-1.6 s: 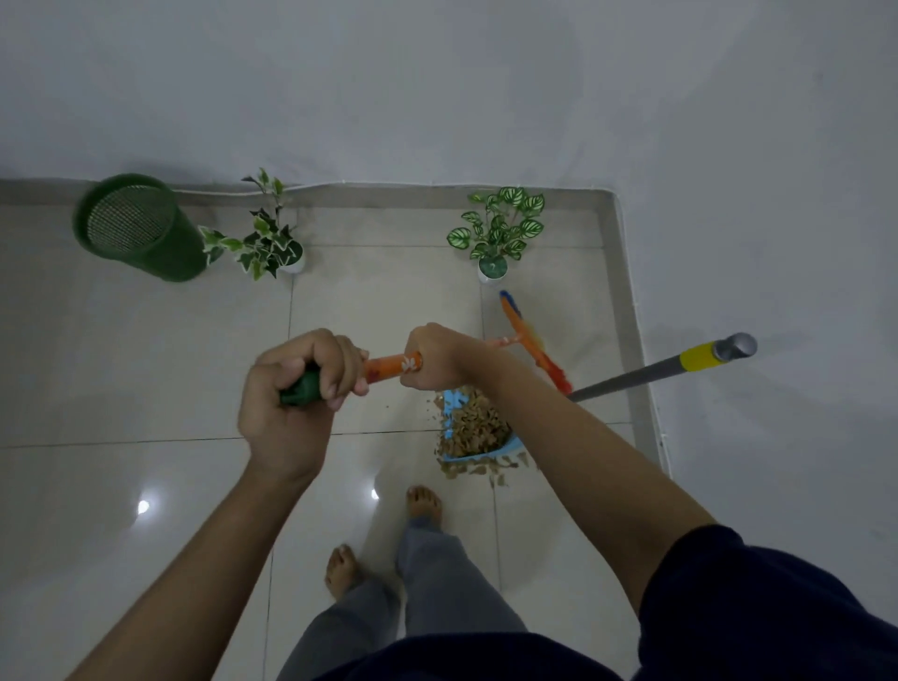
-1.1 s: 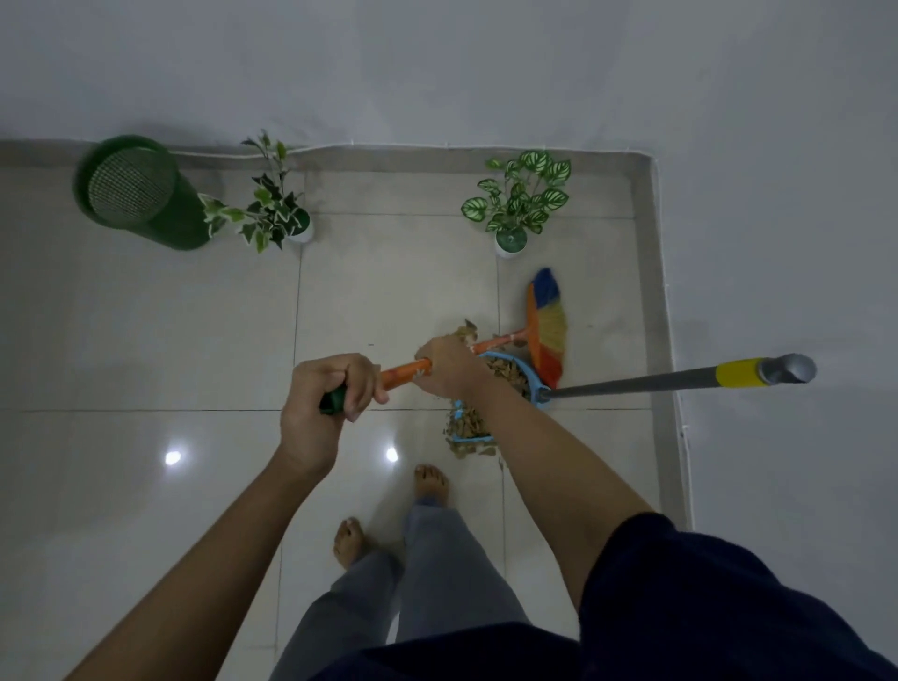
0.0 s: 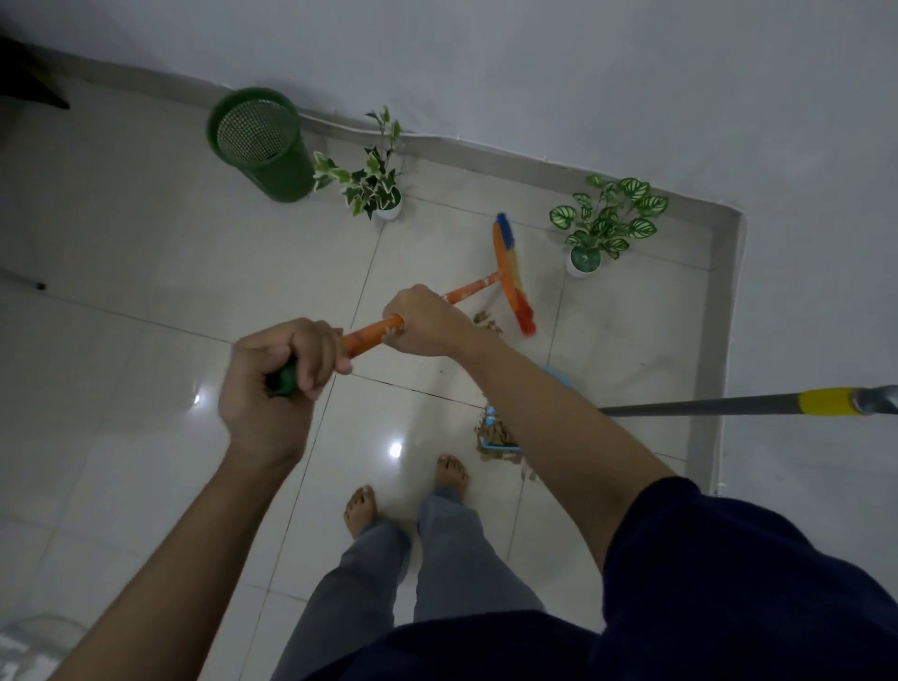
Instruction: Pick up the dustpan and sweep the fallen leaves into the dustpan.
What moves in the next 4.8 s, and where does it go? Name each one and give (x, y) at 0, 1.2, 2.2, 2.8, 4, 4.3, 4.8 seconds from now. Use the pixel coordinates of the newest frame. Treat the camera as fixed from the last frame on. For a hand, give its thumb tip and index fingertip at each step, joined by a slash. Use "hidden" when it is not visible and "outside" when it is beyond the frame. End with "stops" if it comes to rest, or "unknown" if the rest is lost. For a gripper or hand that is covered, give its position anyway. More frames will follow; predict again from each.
orange broom with multicolored bristles: (452, 298) (228, 435) (161, 578) (309, 665) outside (312, 499) (290, 398)
pile of dry brown leaves: (501, 433) (501, 433) (472, 474) (508, 484) (529, 515) (515, 468) (496, 442)
left hand: (308, 348)/(312, 383) outside outside outside outside (220, 624)/outside (163, 416)/(107, 456)
right hand: (386, 326)/(409, 338) (207, 462)/(222, 469) (144, 471)/(149, 514) (308, 568)/(308, 599) (290, 552)/(320, 580) (317, 409)/(321, 439) (318, 341)/(305, 358)

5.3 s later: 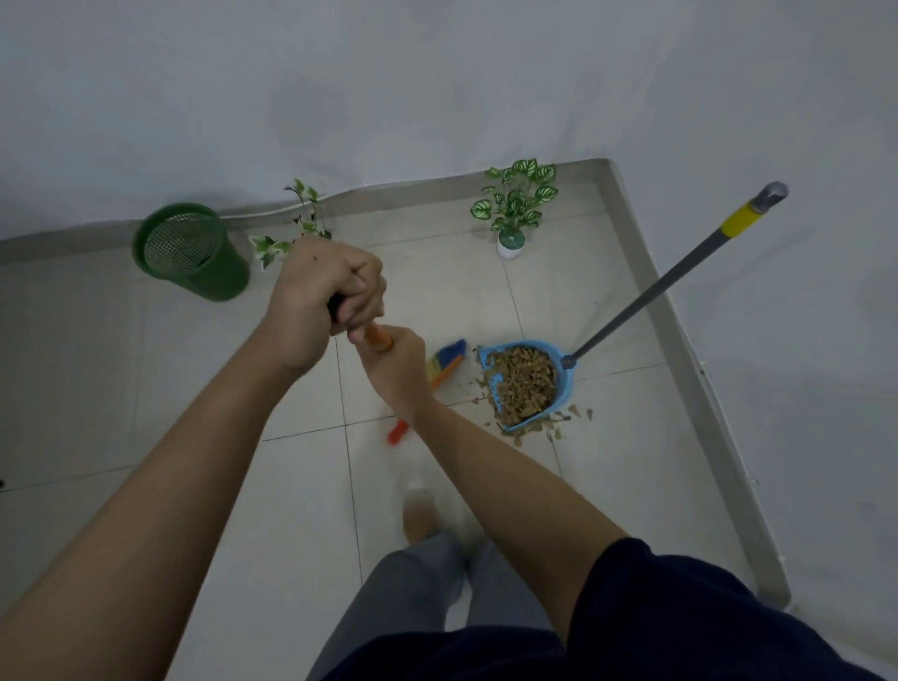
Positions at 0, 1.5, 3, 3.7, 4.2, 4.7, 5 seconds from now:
orange broom with multicolored bristles: (382, 341) (526, 452) (669, 420) (691, 428) (697, 415) (668, 409) (656, 417)
blue dustpan with long gray handle: (557, 368) (557, 368) (636, 424) (685, 458) (675, 444) (675, 439) (670, 438)
pile of dry brown leaves: (523, 385) (541, 385) (593, 420) (644, 446) (632, 433) stops
left hand: (368, 279)/(354, 314) (572, 407)/(589, 468) (627, 335)/(631, 374) (646, 344)/(649, 379) (644, 330)/(647, 369) (608, 328)/(605, 370) (589, 327)/(597, 381)
right hand: (361, 338)/(375, 357) (469, 450)/(498, 456) outside outside outside outside (676, 389)/(657, 369)

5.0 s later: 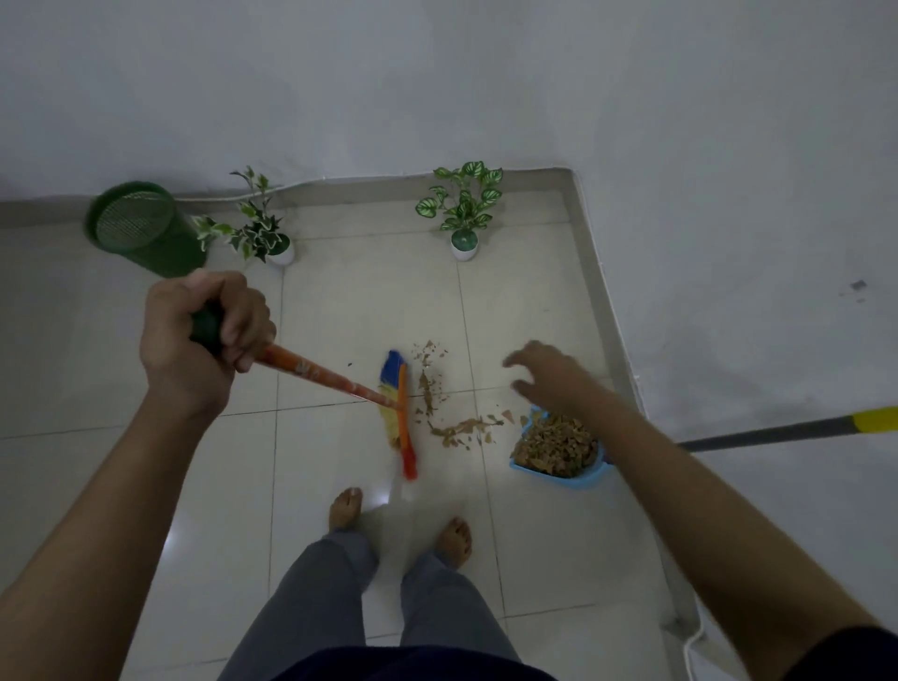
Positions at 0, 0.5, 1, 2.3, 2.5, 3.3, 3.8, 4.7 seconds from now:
orange broom with multicolored bristles: (326, 376) (75, 315) (89, 341) (214, 189) (267, 223) (359, 171) (425, 122) (477, 82)
pile of dry brown leaves: (557, 445) (557, 445) (557, 445) (557, 445) (413, 290) (485, 266) (496, 221) (486, 149)
left hand: (235, 276)/(229, 328) outside outside (136, 86)/(120, 109) (178, 118)/(166, 138) (314, 27)/(294, 46) outside/(395, 1) outside
right hand: (511, 383)/(502, 362) (130, 335)/(148, 353) (164, 363)/(159, 373) (232, 227)/(237, 239) (295, 265)/(290, 272) (366, 217)/(369, 225) (428, 177)/(429, 178) (486, 155)/(471, 147)

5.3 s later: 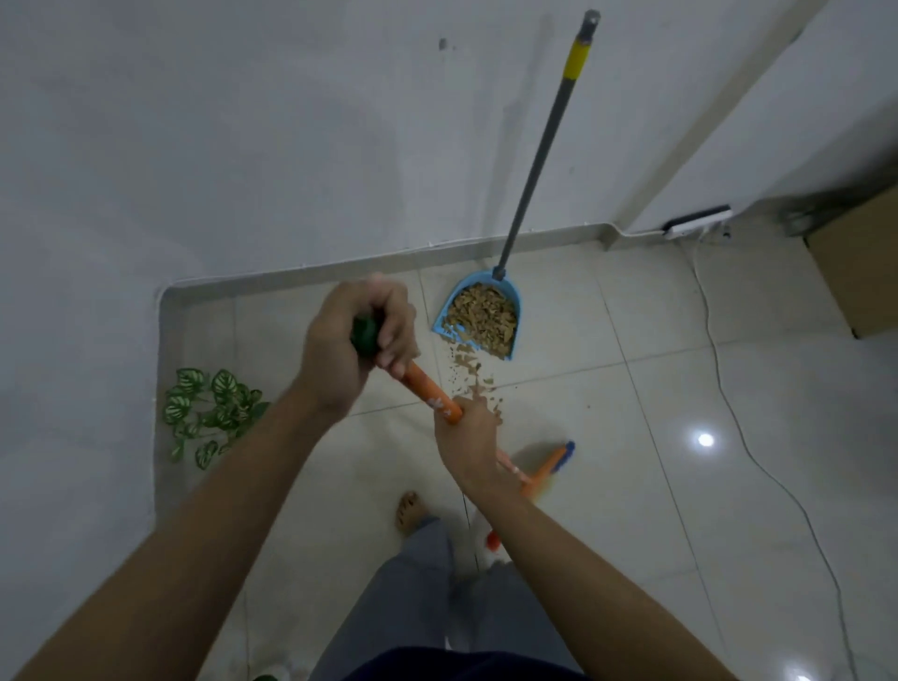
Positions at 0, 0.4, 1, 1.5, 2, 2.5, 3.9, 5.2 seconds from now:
orange broom with multicolored bristles: (449, 409) (449, 343) (426, 358) (388, 313) (361, 377) (533, 311) (536, 346) (395, 391)
pile of dry brown leaves: (481, 319) (493, 321) (487, 323) (480, 317) (481, 315) (520, 300) (513, 311) (489, 314)
left hand: (392, 286)/(390, 341) (428, 275)/(418, 310) (407, 305)/(393, 339) (310, 169)/(302, 242) (304, 268)/(312, 331) (576, 203)/(570, 271) (579, 264)/(563, 332) (386, 448)/(427, 457)
right hand: (445, 408)/(444, 428) (434, 340)/(432, 353) (413, 349)/(415, 363) (385, 309)/(387, 326) (347, 401)/(374, 393) (471, 351)/(508, 339) (467, 377)/(507, 362) (386, 404)/(397, 391)

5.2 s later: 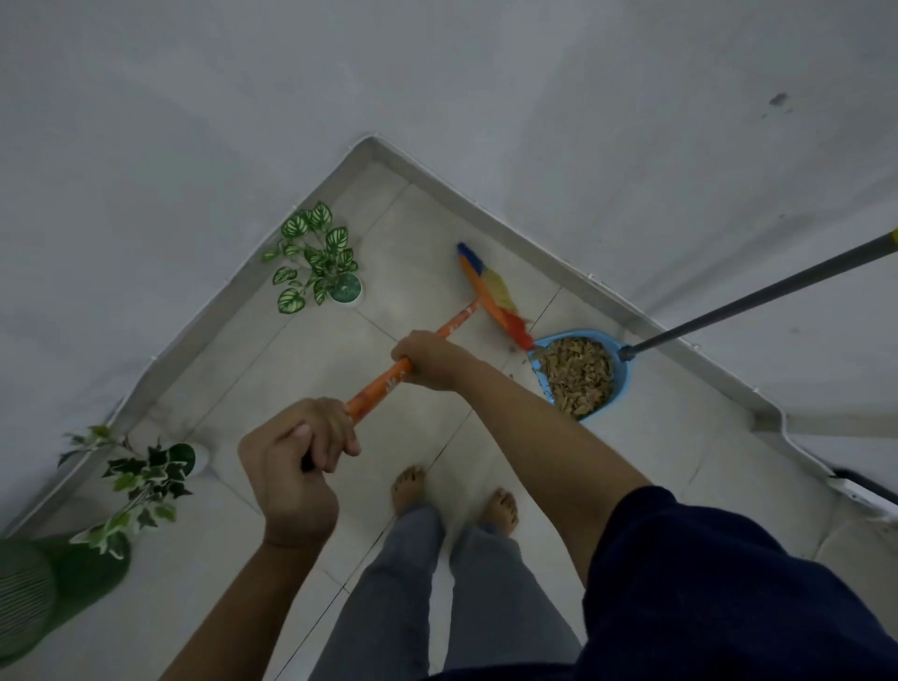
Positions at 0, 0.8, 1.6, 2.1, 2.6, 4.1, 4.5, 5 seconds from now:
orange broom with multicolored bristles: (398, 372) (409, 424) (401, 476) (403, 466) (374, 558) (772, 617) (768, 626) outside
left hand: (314, 416)/(332, 461) (321, 514)/(345, 566) (335, 637)/outside (395, 553)/(364, 612) outside outside outside outside
right hand: (400, 370)/(413, 370) (409, 400)/(423, 407) (391, 431)/(406, 443) (384, 407)/(391, 435) (369, 450)/(384, 491) (621, 505)/(677, 550) (669, 545)/(708, 581) (467, 627)/(489, 660)

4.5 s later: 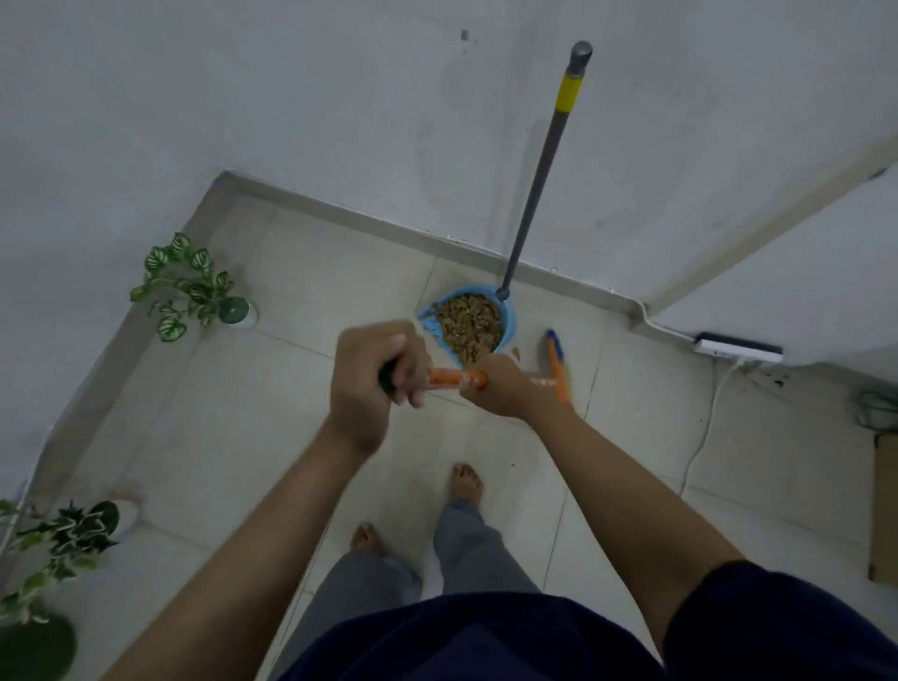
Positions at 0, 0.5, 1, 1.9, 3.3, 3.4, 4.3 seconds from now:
orange broom with multicolored bristles: (471, 379) (256, 520) (239, 527) (181, 471) (325, 307) (327, 292) (349, 268)
pile of dry brown leaves: (470, 326) (470, 326) (470, 326) (470, 326) (470, 326) (470, 326) (480, 288)
left hand: (407, 333)/(403, 380) outside/(18, 604) (63, 534)/(47, 597) outside (268, 203)/(285, 257) (270, 184)/(286, 239) (253, 215)/(273, 260)
right hand: (464, 385)/(486, 395) (300, 493)/(315, 507) (282, 485)/(289, 513) (235, 456)/(253, 463) (361, 343)/(340, 328) (401, 275)/(379, 262) (614, 123)/(615, 133)

